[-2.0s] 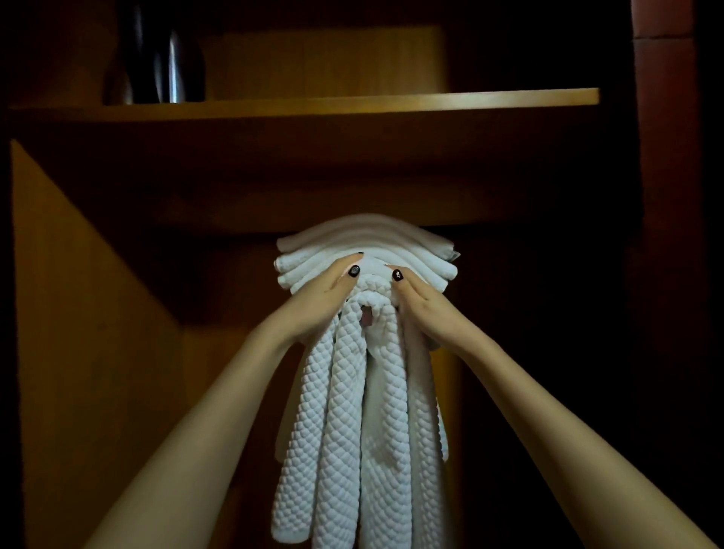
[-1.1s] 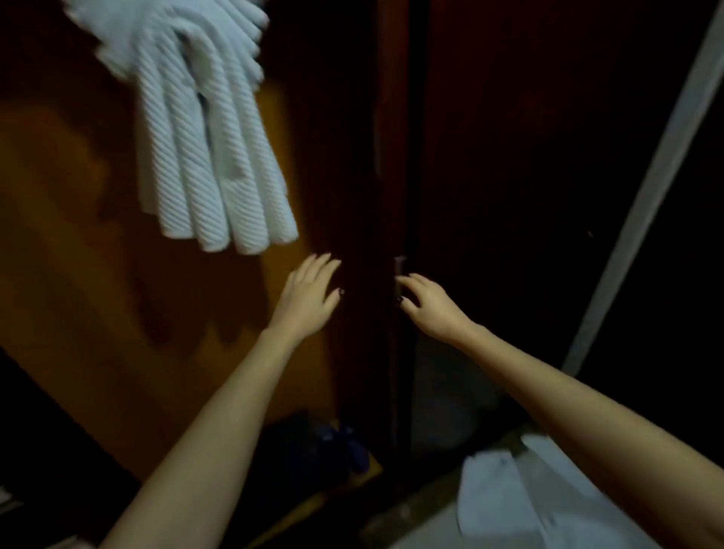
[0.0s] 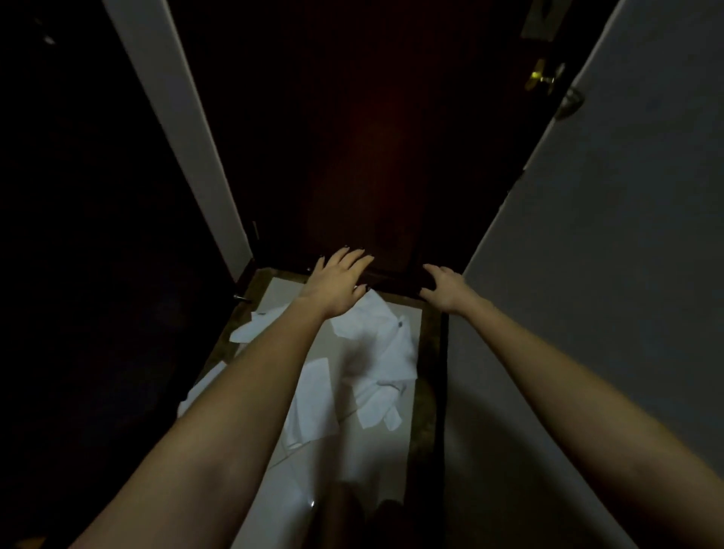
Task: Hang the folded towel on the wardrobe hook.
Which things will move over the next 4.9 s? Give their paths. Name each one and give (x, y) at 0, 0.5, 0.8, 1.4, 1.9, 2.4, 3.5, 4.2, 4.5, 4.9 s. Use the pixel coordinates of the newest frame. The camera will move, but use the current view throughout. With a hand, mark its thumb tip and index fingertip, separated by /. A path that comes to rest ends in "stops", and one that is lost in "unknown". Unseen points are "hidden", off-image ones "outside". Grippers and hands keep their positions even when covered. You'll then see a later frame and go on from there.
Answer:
white towel with red flower emblem: (379, 403) (379, 403) (379, 403) (389, 387) (413, 266) (340, 120) hidden hidden hidden hidden
left hand: (366, 282)/(369, 252) (385, 351)/(389, 335) (387, 381)/(389, 367) (398, 359)/(397, 362) (392, 212)/(389, 222) (259, 38)/(266, 29) unknown
right hand: (417, 289)/(426, 262) (406, 365)/(413, 352) (401, 390)/(407, 381) (412, 377)/(410, 380) (466, 281)/(481, 290) (398, 74)/(396, 57) unknown

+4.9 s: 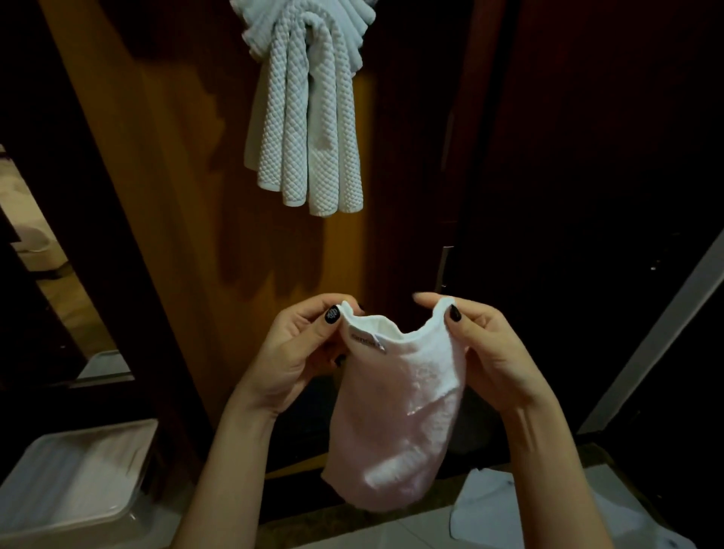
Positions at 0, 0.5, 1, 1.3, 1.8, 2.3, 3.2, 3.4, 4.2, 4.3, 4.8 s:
white towel with red flower emblem: (396, 413) (395, 409) (423, 426) (389, 413) (391, 429) (396, 442) (424, 326) (416, 346) (450, 335) (463, 338) (471, 334)
left hand: (343, 307)/(359, 314) (388, 308)/(402, 312) (422, 330)/(433, 328) (408, 324)/(416, 321) (411, 335)/(419, 329) (403, 325)/(407, 321) (384, 362)/(373, 378) (379, 361)/(376, 372) (451, 399)/(445, 380) (465, 399)/(466, 378) (455, 397)/(450, 382)
right hand: (443, 308)/(412, 298) (404, 312)/(394, 315) (441, 315)/(428, 318) (451, 351)/(449, 336) (427, 347)/(438, 348) (408, 340)/(438, 350) (478, 258)/(498, 271) (482, 272)/(501, 283) (463, 233)/(469, 237) (468, 226)/(471, 229) (491, 234)/(509, 238)

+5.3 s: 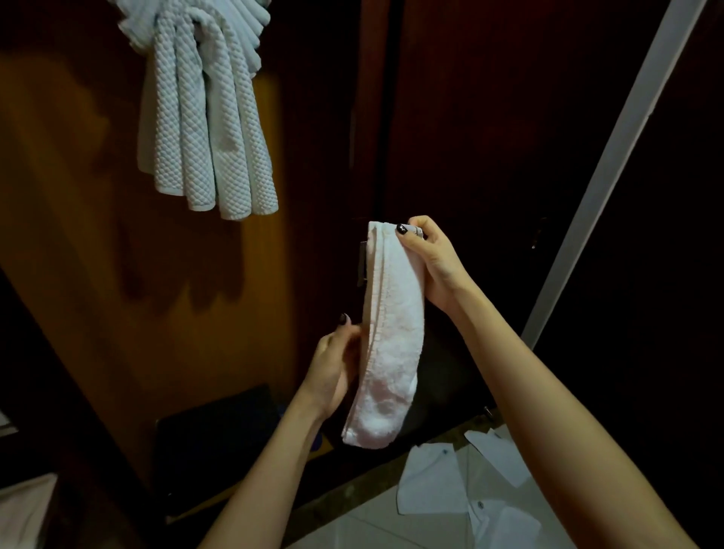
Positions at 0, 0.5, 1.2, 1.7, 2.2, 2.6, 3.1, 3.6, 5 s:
white towel with red flower emblem: (391, 335) (400, 358) (387, 368) (392, 351) (397, 342) (363, 346) (308, 293) (228, 111) outside
left hand: (360, 318)/(380, 323) (395, 314)/(402, 307) (409, 355)/(402, 362) (390, 364)/(395, 364) (364, 397)/(367, 396) (299, 368)/(309, 361) (227, 300)/(246, 298) (141, 121)/(145, 106) outside
right hand: (394, 231)/(406, 235) (419, 254)/(418, 261) (417, 271)/(403, 275) (414, 257)/(420, 263) (448, 258)/(453, 265) (434, 292)/(444, 288) (386, 272)/(373, 271) (324, 111)/(317, 101) (257, 43)/(251, 45)

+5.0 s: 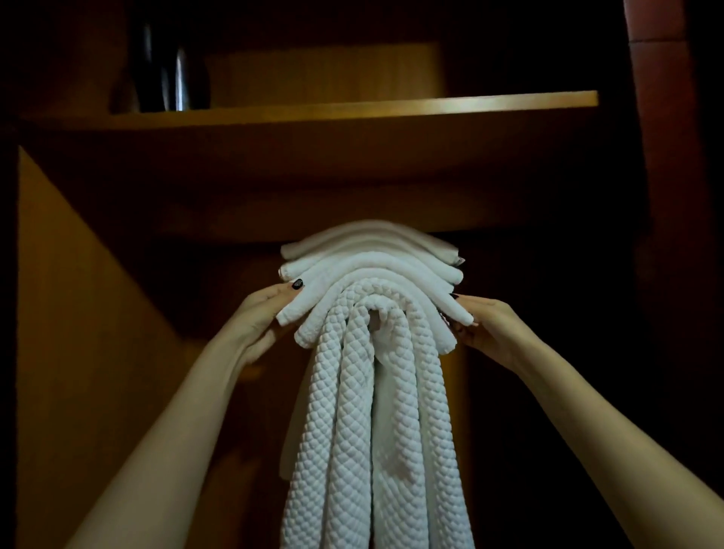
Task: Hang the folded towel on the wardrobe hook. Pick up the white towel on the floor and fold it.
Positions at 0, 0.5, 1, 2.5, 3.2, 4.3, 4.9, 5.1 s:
left hand: (303, 286)/(313, 286) (325, 280)/(342, 272) (347, 347)/(335, 310) unknown
right hand: (448, 313)/(441, 316) (440, 296)/(417, 304) (466, 377)/(474, 339) unknown

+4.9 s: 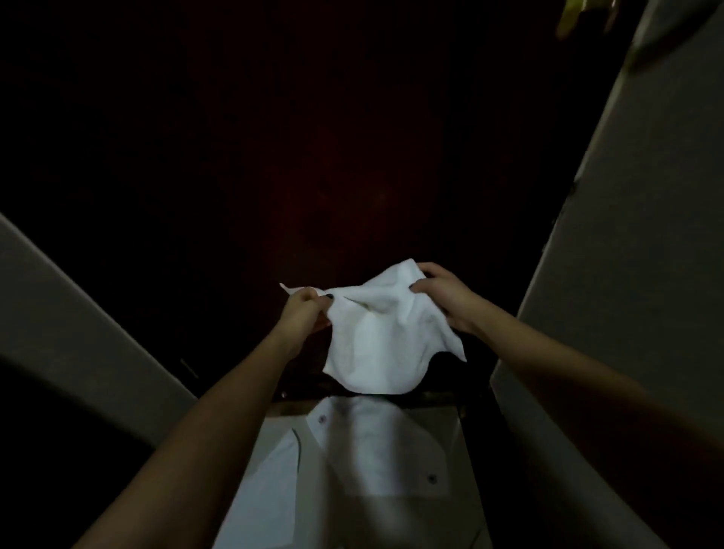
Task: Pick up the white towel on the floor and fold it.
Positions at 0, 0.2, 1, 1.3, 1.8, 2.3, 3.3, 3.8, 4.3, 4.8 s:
left hand: (329, 300)/(332, 302) (254, 153)/(242, 163) unknown
right hand: (410, 285)/(404, 275) (362, 100)/(356, 120) unknown

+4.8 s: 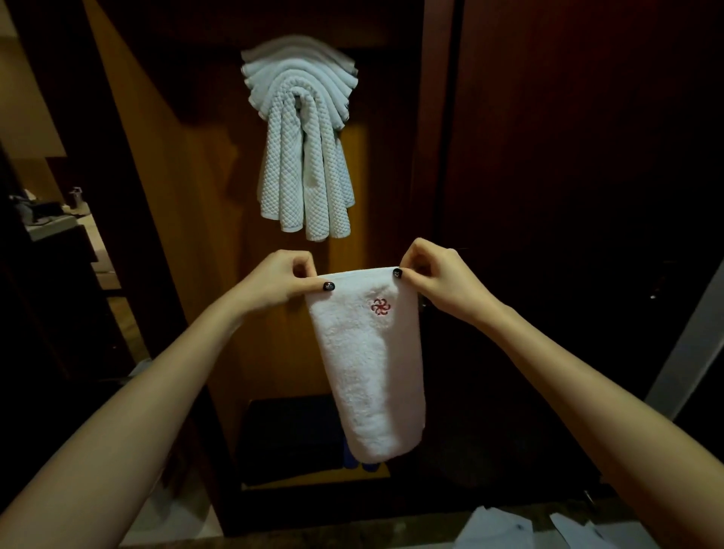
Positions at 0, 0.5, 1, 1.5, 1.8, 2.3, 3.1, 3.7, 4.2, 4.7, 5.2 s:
white towel with red flower emblem: (371, 364) (401, 371) (365, 376) (360, 381) (368, 383) (368, 369) (362, 278) (365, 294) (374, 294) (357, 299) (381, 330)
left hand: (332, 286)/(312, 286) (364, 299)/(366, 294) (363, 286)/(363, 289) (364, 286)/(342, 287) (354, 281)/(335, 279) (350, 279)/(340, 270) (343, 221)/(350, 205) (346, 232)/(349, 218) (361, 224)/(366, 211) (340, 228)/(337, 216) (318, 276)/(318, 266)
right hand: (398, 270)/(403, 272) (388, 272)/(391, 275) (395, 296)/(390, 288) (367, 285)/(364, 282) (361, 281)/(362, 277) (366, 272)/(368, 273) (380, 317)/(385, 314) (382, 350)/(379, 346) (374, 325)/(393, 339) (372, 333)/(386, 349) (422, 322)/(433, 339)

